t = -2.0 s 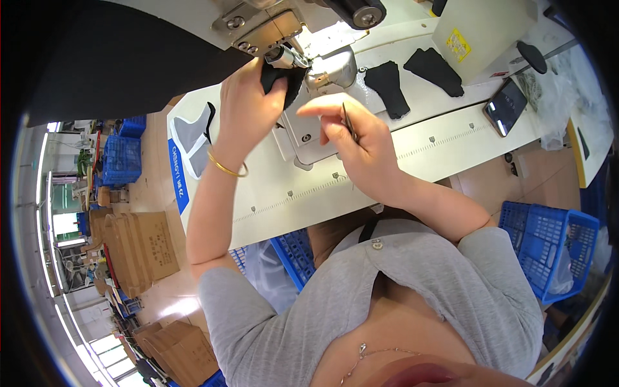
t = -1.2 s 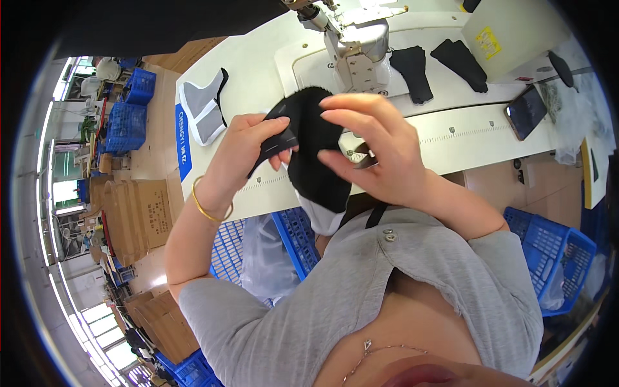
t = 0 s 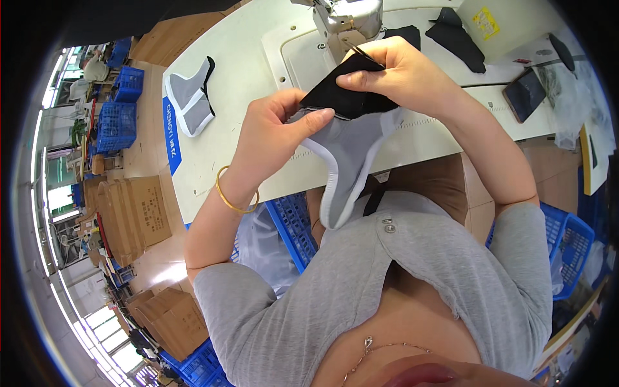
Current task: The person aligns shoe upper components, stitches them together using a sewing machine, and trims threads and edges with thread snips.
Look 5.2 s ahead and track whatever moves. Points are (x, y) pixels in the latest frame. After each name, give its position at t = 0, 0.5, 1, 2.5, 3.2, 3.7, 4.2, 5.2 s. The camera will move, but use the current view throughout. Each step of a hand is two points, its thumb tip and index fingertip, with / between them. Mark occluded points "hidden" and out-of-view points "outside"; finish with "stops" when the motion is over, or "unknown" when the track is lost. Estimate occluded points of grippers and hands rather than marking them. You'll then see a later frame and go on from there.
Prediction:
grey and black shoe upper: (350, 131) (331, 143) (340, 135) (341, 133) (333, 93) (330, 93) (315, 87) (340, 80)
metal thread snips: (368, 57) (371, 90) (381, 139) (385, 109) (407, 35) (408, 35) (396, 41) (397, 65)
left hand: (327, 116)/(321, 120) (321, 116)/(321, 103) (312, 109)/(314, 117) (309, 105)/(309, 100) (307, 14)/(301, 6) (305, 15)/(303, 2) (297, 13)/(299, 4) (326, 69)/(345, 38)
right hand: (343, 86)/(341, 89) (337, 127)/(334, 115) (358, 122)/(334, 126) (351, 117)/(353, 107) (363, 39)/(360, 44) (364, 38)/(360, 44) (353, 40)/(351, 47) (364, 62)/(362, 57)

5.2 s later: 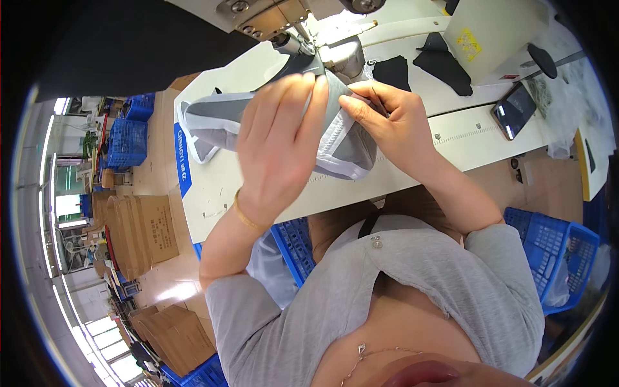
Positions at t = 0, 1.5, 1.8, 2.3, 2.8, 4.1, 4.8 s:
grey and black shoe upper: (324, 121) (326, 112) (329, 109) (291, 105) (282, 130) (339, 183) (318, 202)
metal thread snips: (375, 102) (372, 78) (373, 74) (387, 71) (366, 92) (386, 117) (379, 156)
left hand: (311, 112)/(323, 85) (304, 77)/(311, 64) (315, 88)/(308, 67) (273, 336)/(242, 341) (331, 232)/(304, 190) (342, 158)/(342, 155) (327, 165)/(331, 167)
right hand: (344, 103)/(345, 97) (335, 82)/(339, 89) (337, 78)/(341, 86) (345, 80)/(347, 80) (329, 107)/(334, 116) (367, 127)/(362, 118) (359, 160)/(341, 162)

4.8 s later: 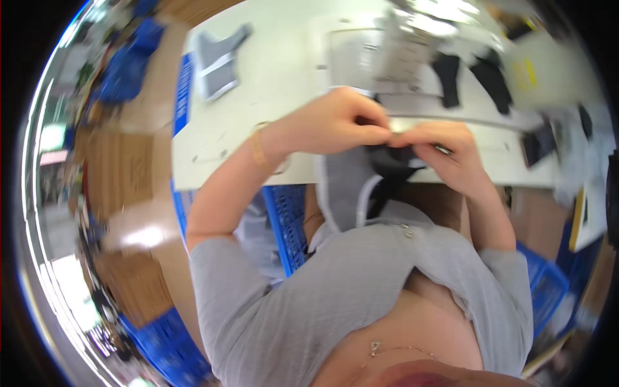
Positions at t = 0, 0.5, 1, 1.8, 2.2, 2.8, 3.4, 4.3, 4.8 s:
grey and black shoe upper: (360, 174) (391, 160) (387, 156) (356, 59) (351, 47) (376, 26) (376, 6) outside (382, 30)
metal thread snips: (440, 148) (447, 140) (445, 144) (471, 75) (476, 71) (464, 81) (463, 73) (452, 71) (454, 115)
left hand: (384, 138)/(385, 140) (404, 145)/(402, 136) (387, 133)/(382, 125) (391, 25)/(395, 24) (365, 3)/outside outside (413, 68)/(427, 46) (396, 46)/(411, 29) (377, 34)/(380, 3)
right hand: (416, 145)/(400, 140) (423, 143)/(420, 133) (435, 145)/(435, 132) (436, 62)/(432, 69) (442, 56)/(437, 64) (432, 63)/(425, 64) (435, 56)/(422, 53) (425, 60)/(408, 37) (432, 106)/(418, 87)

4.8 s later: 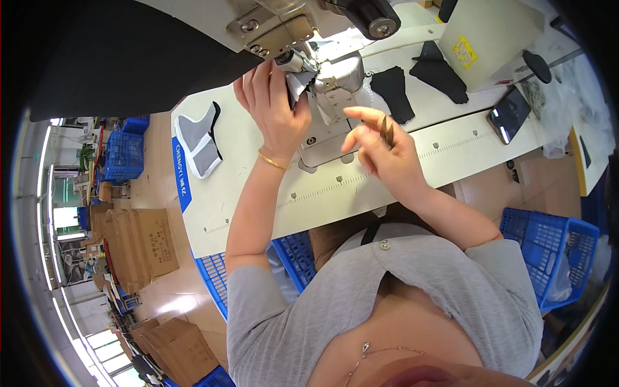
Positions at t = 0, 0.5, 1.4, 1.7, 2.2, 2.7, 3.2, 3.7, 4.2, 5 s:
grey and black shoe upper: (298, 85) (280, 160) (337, 211) (336, 203) (339, 196) (340, 174) (330, 181) (346, 181) (212, 285) (299, 299)
metal thread snips: (387, 132) (346, 146) (334, 167) (345, 174) (359, 160) (347, 136) (335, 159) (339, 139) (351, 136) (333, 169)
left hand: (298, 89)/(284, 64) (252, 146)/(249, 150) (320, 150)/(328, 161) (306, 142)/(320, 147) (311, 139)/(327, 143) (307, 155)/(303, 150) (306, 150)/(307, 145) (321, 153)/(320, 145) (199, 292)/(194, 286) (292, 284)/(290, 283)
right hand: (361, 135)/(346, 122) (313, 157)/(313, 118) (340, 174)/(348, 157) (350, 185)/(356, 166) (335, 175)/(346, 161) (335, 142)/(347, 131) (336, 171)/(344, 153) (340, 148)/(346, 136) (358, 132)/(347, 128) (328, 172)/(323, 161)

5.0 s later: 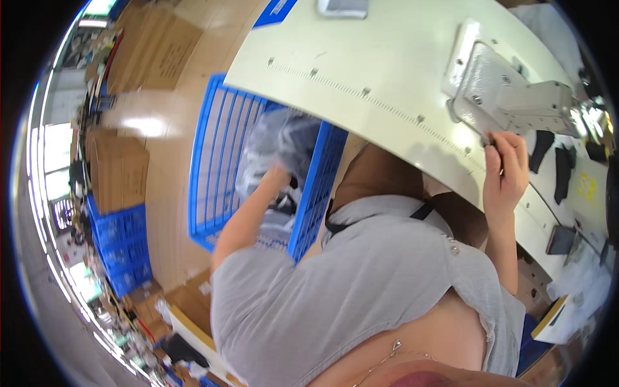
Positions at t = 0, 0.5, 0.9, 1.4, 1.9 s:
grey and black shoe upper: (343, 7) outside (471, 146) (510, 193) (508, 203)
metal thread snips: (495, 150) (467, 182) (498, 142) (490, 182) (564, 145)
left hand: (285, 178)/(282, 175) outside (457, 141)/(446, 131) (472, 156)/(510, 137) (495, 153)/(495, 146)
right hand: (489, 146)/(494, 135) (464, 175)/(466, 161) (483, 134)/(503, 119) (482, 179)/(492, 165) (568, 161)/(568, 143)

